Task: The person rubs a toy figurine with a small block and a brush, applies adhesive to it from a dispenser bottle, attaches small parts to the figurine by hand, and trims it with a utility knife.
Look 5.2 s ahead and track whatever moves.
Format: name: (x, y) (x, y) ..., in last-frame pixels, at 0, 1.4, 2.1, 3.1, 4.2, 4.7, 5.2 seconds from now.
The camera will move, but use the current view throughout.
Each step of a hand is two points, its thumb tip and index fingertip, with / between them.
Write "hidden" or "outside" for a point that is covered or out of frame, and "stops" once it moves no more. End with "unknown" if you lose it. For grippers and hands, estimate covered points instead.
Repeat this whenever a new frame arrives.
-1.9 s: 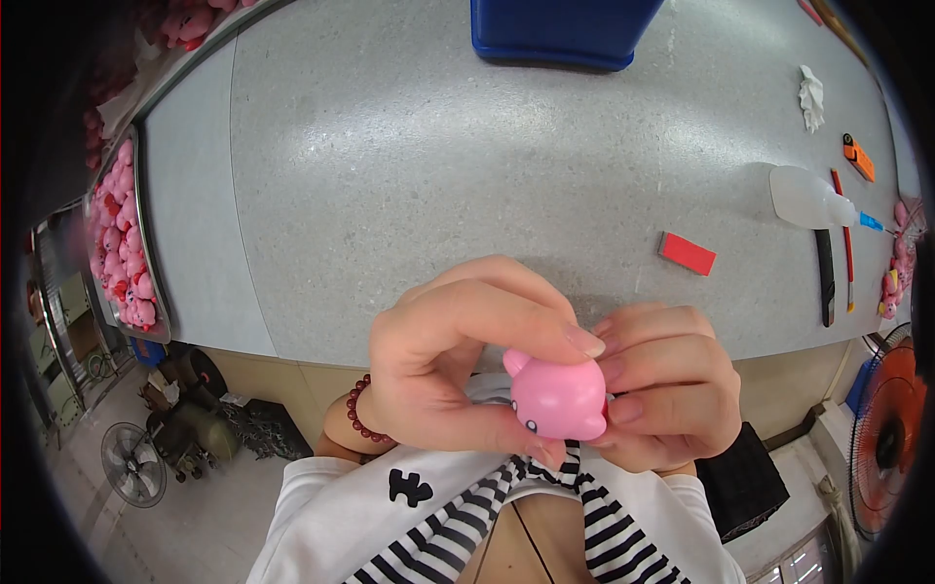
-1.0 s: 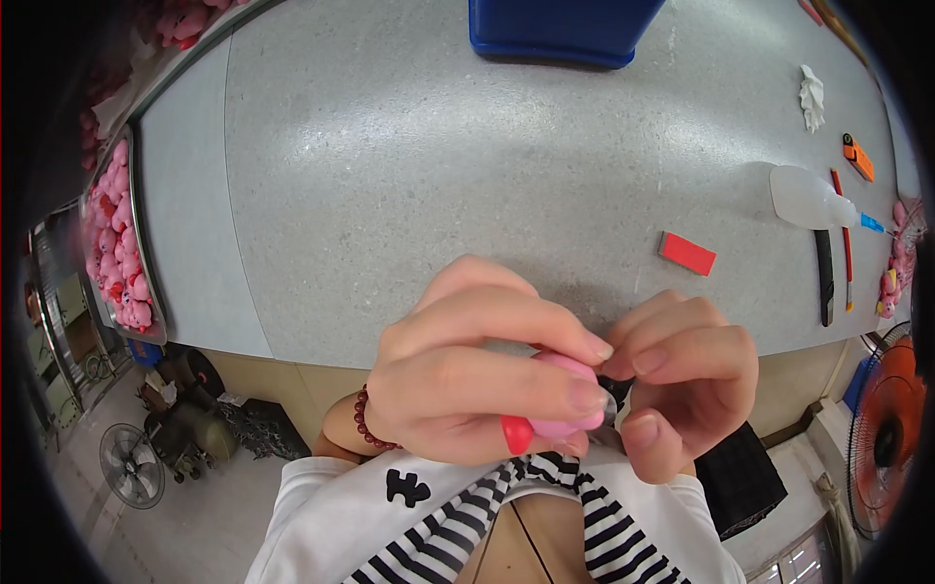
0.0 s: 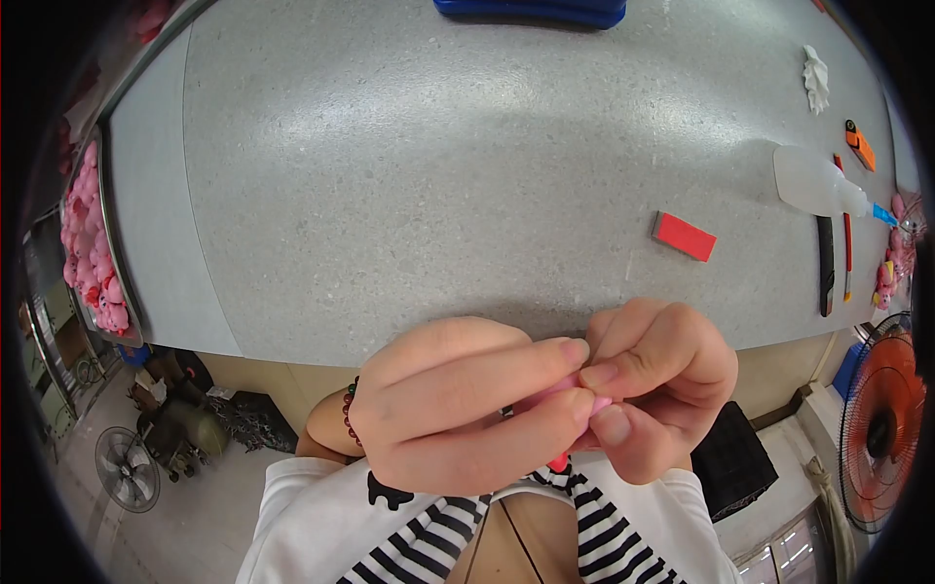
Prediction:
pink toy figurine with red feet: (560, 412) (500, 370) (489, 356) (469, 331) (475, 347) stops
glue bottle with blue nozzle: (817, 184) (817, 184) (817, 184) (862, 285) (654, 420) (649, 415) (644, 413)
left hand: (583, 389)/(577, 388) (551, 410)/(534, 365) (545, 407)/(522, 342) (521, 367)/(478, 320) (540, 382)/(485, 359) stops
right hand: (581, 404)/(596, 386) (538, 376)/(559, 366) unknown

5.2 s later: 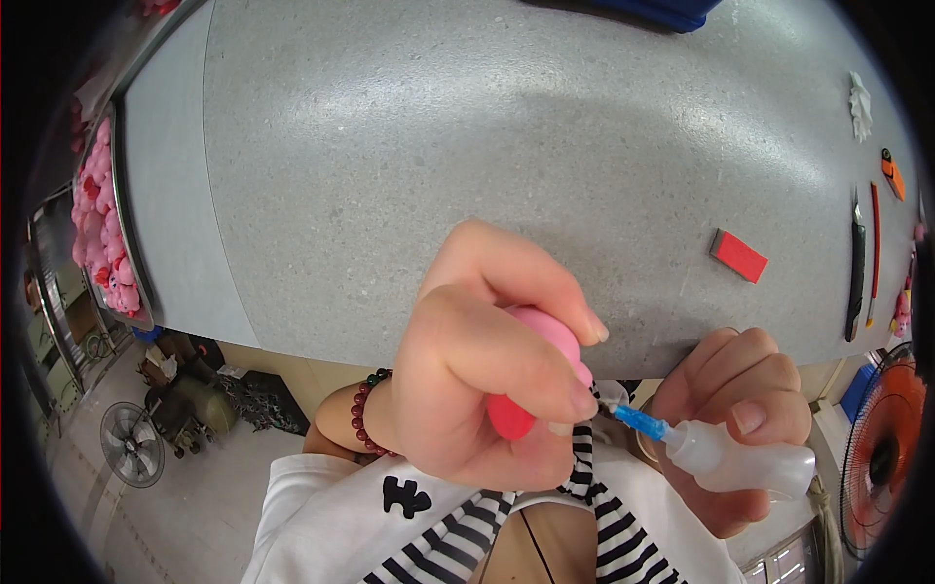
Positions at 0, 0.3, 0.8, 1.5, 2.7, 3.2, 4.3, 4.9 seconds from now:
pink toy figurine with red feet: (538, 366) (537, 366) (541, 369) (503, 367) (510, 363) (511, 357) (561, 406) (591, 455)
glue bottle with blue nozzle: (735, 461) (734, 461) (738, 464) (878, 231) (862, 218) stops
crumpled white tissue: (859, 105) (859, 105) (859, 105) (859, 105) (592, 346) (716, 399) (888, 199) (888, 199)
left hand: (601, 407)/(559, 390) (602, 398)/(558, 389) (600, 405)/(561, 392) (542, 401)/(504, 360) (534, 372)/(551, 353) (562, 388)/(540, 344) (619, 457)/(597, 365) (624, 450)/(624, 437)
right hand: (719, 550)/(737, 420) (716, 544)/(729, 426) (733, 549)/(750, 426) (856, 250)/(902, 228) (597, 401)/(569, 379) (672, 456)/(800, 445) (606, 448)/(638, 407) (607, 448)/(631, 433)

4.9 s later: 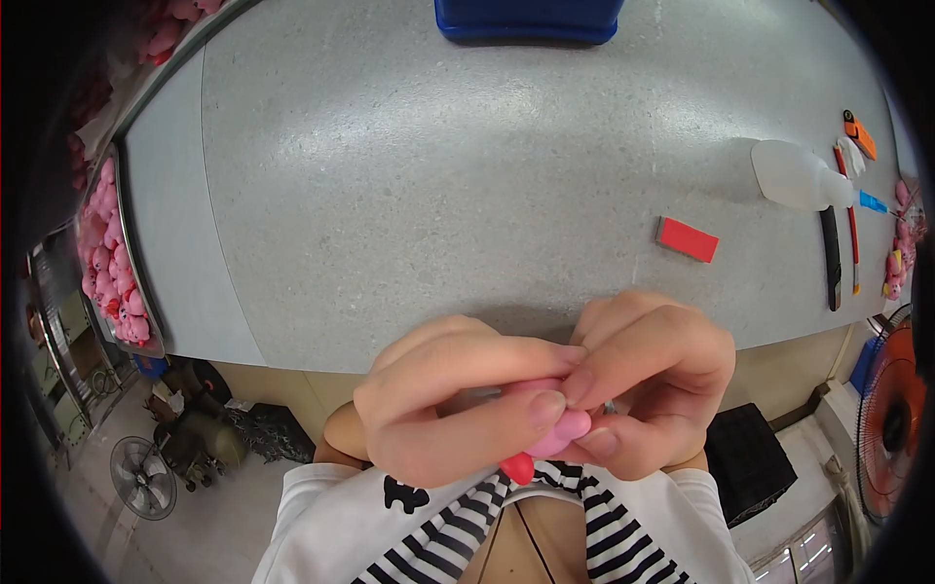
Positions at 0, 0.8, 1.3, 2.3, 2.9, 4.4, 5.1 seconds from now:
pink toy figurine with red feet: (544, 420) (539, 413) (537, 413) (355, 450) hidden hidden hidden
pink toy figurine with red feet: hidden hidden hidden hidden hidden (316, 358) (304, 397)
left hand: (579, 419)/(559, 395) (554, 392)/(553, 364) (561, 399)/(554, 390) (427, 512)/(371, 454) (84, 276)/(74, 266) (233, 409)/(322, 291) (304, 370)/(323, 369)
right hand: (564, 419)/(574, 397) (575, 410)/(587, 392) (569, 416)/(580, 392) outside unknown

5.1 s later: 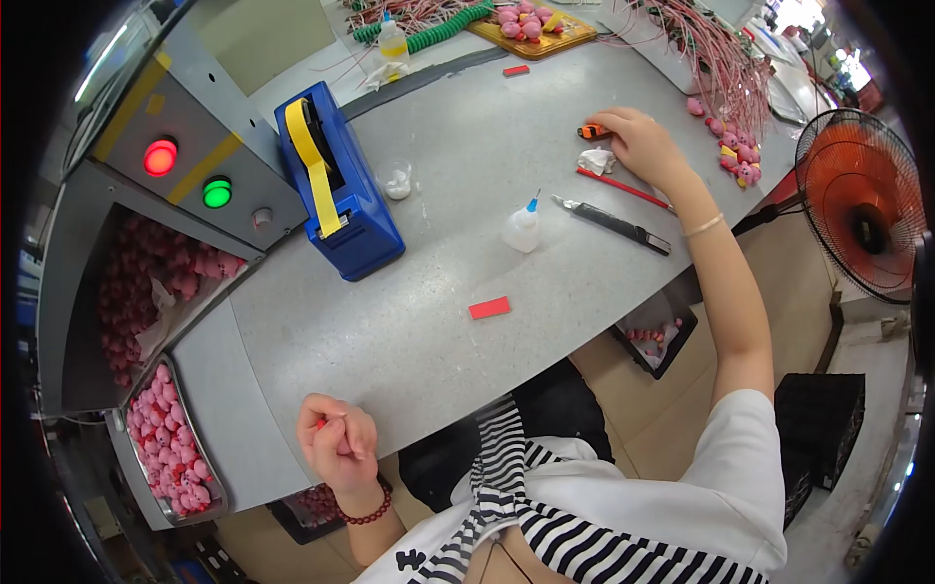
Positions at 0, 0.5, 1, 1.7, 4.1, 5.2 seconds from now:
orange lighter: (599, 131) (580, 188) (568, 189) stops
right hand: (618, 129)/(603, 114) (568, 168)/(587, 203) (557, 164)/(583, 197) (561, 162)/(579, 195) (559, 164)/(585, 197) (558, 162)/(591, 198)

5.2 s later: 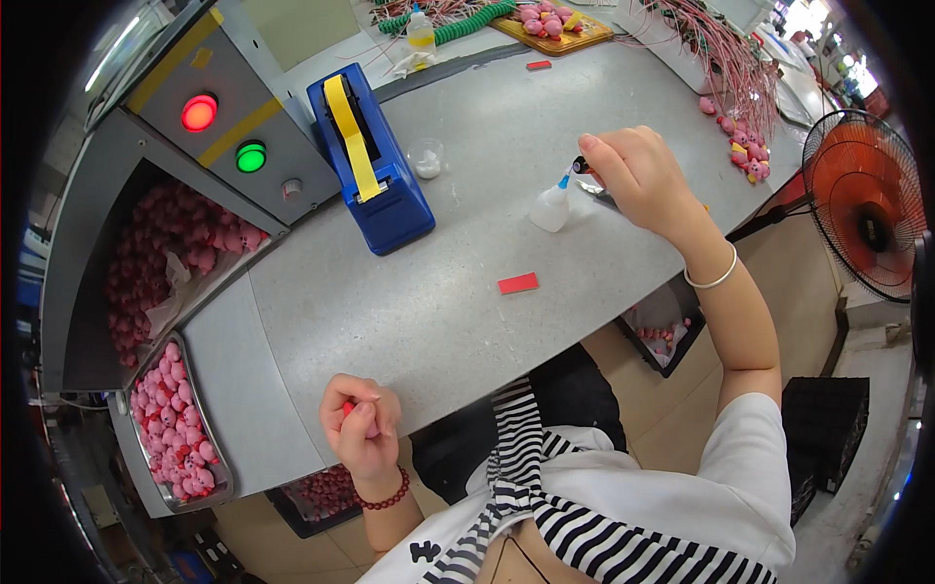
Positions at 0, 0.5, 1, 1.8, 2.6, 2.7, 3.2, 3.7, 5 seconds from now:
glue bottle with blue nozzle: (551, 207) (551, 207) (551, 207) (570, 226) (581, 264) stops
orange lighter: (595, 171) (598, 170) (594, 168) (631, 134) stops
left hand: (363, 402)/(369, 398) (363, 402)/(369, 398) (363, 402)/(369, 398) (365, 401)/(371, 396) (577, 505)/(593, 467) (587, 467)/(599, 432) (510, 397)/(511, 391) (399, 453)/(416, 487) (540, 384)/(534, 398)
right hand: (589, 141)/(617, 178) (590, 140)/(621, 176) (586, 140)/(610, 174) (592, 232)/(590, 220) (564, 514)/(529, 425) (566, 532)/(538, 472) (548, 546)/(546, 529) (566, 444)/(550, 488) (481, 437)/(475, 441)

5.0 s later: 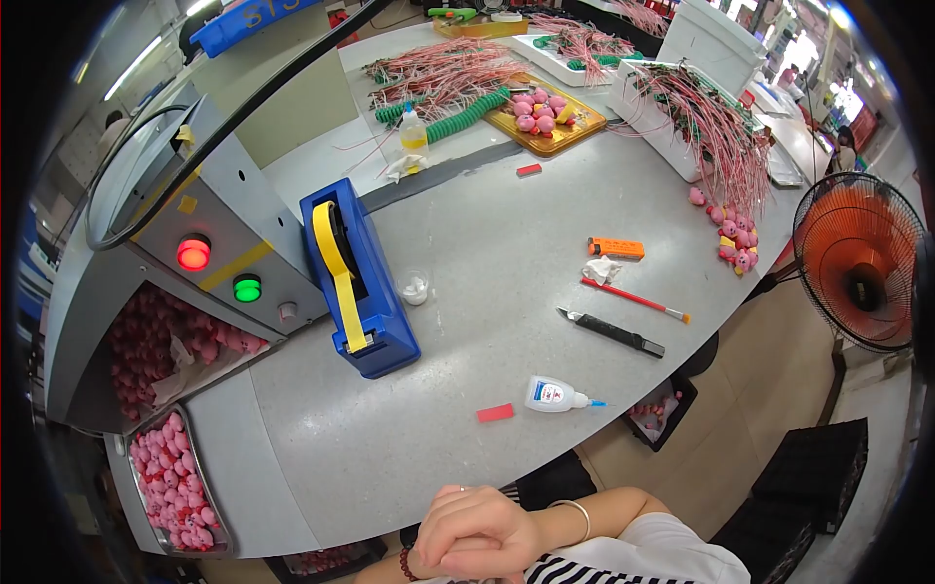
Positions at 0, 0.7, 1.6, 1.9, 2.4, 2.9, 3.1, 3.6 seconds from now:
pink toy figurine with red feet: hidden hidden hidden hidden (465, 537) (459, 517) stops
glue bottle with blue nozzle: (555, 394) (555, 394) (555, 394) (555, 394) (555, 394) (539, 406) (529, 417) (558, 405)
small red sanding block: (495, 413) (495, 413) (495, 413) (495, 413) (495, 413) (495, 413) (480, 426) (477, 427)
left hand: (492, 535)/(492, 537) (508, 542)/(501, 525) (520, 536)/(501, 510) (522, 540)/(498, 515) (519, 534)/(484, 522) (495, 502)/(473, 502) stops
right hand: (451, 559)/(446, 561) (448, 551)/(438, 548) (455, 549)/(442, 550) (458, 548)/(442, 544) (467, 525)/(446, 506) (517, 439)/(550, 389) (500, 441)/(529, 399) (544, 434)/(553, 403)

